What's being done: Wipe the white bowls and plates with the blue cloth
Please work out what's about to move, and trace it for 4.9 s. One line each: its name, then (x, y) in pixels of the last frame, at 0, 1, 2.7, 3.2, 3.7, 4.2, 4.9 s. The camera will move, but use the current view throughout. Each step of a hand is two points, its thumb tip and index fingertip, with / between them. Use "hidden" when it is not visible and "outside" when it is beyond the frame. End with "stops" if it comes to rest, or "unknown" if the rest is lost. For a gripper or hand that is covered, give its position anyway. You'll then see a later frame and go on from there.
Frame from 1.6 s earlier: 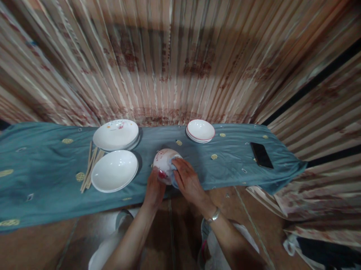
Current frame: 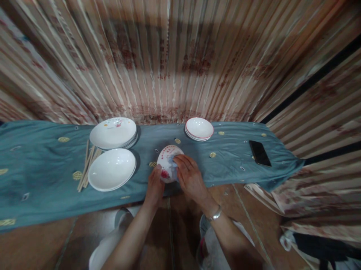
blue cloth: (174, 167) (177, 169) (171, 160) (177, 152) (184, 157) (185, 161) (188, 166)
right hand: (178, 169)/(170, 159) (176, 175)/(180, 159) (171, 162)/(170, 149) (177, 153)/(173, 144) (185, 148)/(180, 147) (185, 151)/(180, 151) (190, 158)/(185, 158)

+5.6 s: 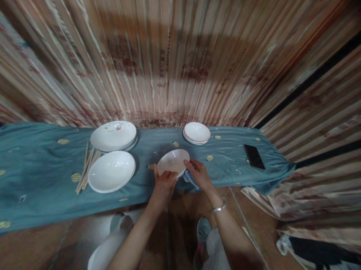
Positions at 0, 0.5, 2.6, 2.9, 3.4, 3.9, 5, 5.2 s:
white bowl with red flower print: (173, 163) (183, 157) (197, 131) stops
white bowl with red flower print: (112, 171) (112, 171) (112, 171) (112, 171) (113, 172) (113, 172) (145, 163) (155, 166)
blue cloth: (189, 178) (197, 177) (191, 157) (164, 171) (141, 192) (138, 194) (168, 188) (182, 180)
left hand: (174, 178)/(178, 179) (178, 171)/(159, 153) (182, 147)/(172, 138) (146, 155)/(131, 143) (99, 173)/(77, 168) (101, 177)/(96, 170) (139, 176)/(120, 161) (148, 173)/(134, 161)
right hand: (184, 161)/(182, 164) (196, 162)/(193, 166) (193, 144)/(188, 144) (161, 160)/(157, 158) (134, 182)/(135, 163) (132, 184)/(134, 163) (162, 173)/(161, 158) (174, 167)/(171, 163)

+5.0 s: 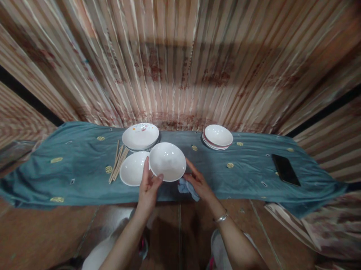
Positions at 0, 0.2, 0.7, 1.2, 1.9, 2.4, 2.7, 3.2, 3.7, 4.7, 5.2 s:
white bowl with red flower print: (168, 162) (175, 166) (186, 170) stops
blue cloth: (188, 189) (201, 184) (187, 171) (186, 170) (180, 164) (186, 160) (187, 164) (185, 178) (182, 167) (184, 176) (183, 160)
left hand: (163, 173)/(146, 158) (170, 172)/(157, 159) (182, 174)/(175, 161) (182, 171)/(178, 162) stops
right hand: (183, 174)/(182, 159) (194, 170)/(191, 165) (193, 166)/(192, 156) (188, 176)/(182, 174) (183, 174)/(175, 161) (190, 172)/(182, 161) (192, 170)/(185, 169) (186, 174)/(179, 178) (186, 173)/(177, 165) (186, 174)/(179, 172) (186, 166)/(181, 154)

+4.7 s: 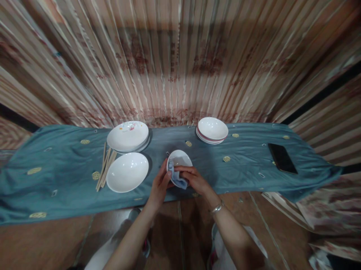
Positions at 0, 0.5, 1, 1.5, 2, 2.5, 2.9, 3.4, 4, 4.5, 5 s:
blue cloth: (177, 177) (175, 159) (183, 158) (187, 169) (181, 181) (175, 166) (181, 161) (180, 176) (177, 171) (181, 155) (185, 158)
right hand: (179, 174)/(171, 173) (179, 166)/(173, 152) (188, 166)/(181, 157) (190, 172)/(185, 172) (183, 178)/(174, 181) (177, 175)/(169, 166) (184, 172)/(176, 163) (184, 175)/(177, 179) (177, 171)/(170, 166) (182, 163)/(176, 153) (189, 167)/(182, 158)

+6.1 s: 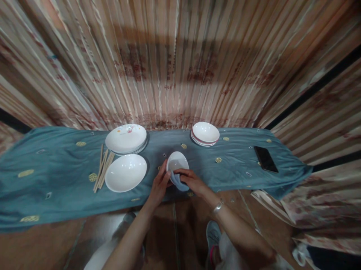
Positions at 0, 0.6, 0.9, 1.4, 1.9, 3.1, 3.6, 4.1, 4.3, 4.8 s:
blue cloth: (179, 181) (174, 166) (175, 163) (176, 176) (177, 178) (188, 170) (175, 172) (174, 170) (176, 171) (200, 154)
left hand: (172, 169)/(166, 160) (172, 170)/(167, 160) (172, 170)/(167, 160) (172, 171)/(167, 160) (172, 171)/(168, 159) (171, 171)/(163, 161) (168, 169)/(165, 161) (167, 171)/(162, 158) (169, 172)/(173, 163) (174, 170)/(177, 169)
right hand: (177, 178)/(170, 175) (175, 166)/(169, 160) (178, 169)/(172, 161) (178, 178)/(173, 174) (172, 174)/(169, 169) (189, 167)/(189, 167) (177, 179)/(173, 172) (174, 175)/(170, 172) (176, 176)/(173, 171) (198, 156)/(197, 152)

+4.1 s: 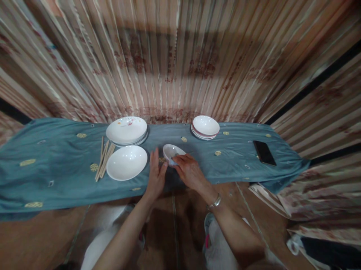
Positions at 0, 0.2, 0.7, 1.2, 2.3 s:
white bowl with red flower print: (174, 154) (175, 154) (174, 155) (175, 153) (165, 153)
blue cloth: (174, 160) (176, 162) (200, 145) (174, 148) (178, 157)
left hand: (167, 161)/(162, 149) (169, 163)/(173, 154) (174, 160)/(177, 159) (170, 155)/(169, 153) (161, 151)/(163, 147)
right hand: (174, 165)/(170, 162) (176, 166)/(173, 161) (198, 147)/(196, 143) (169, 165)/(165, 151) (175, 158)/(177, 150)

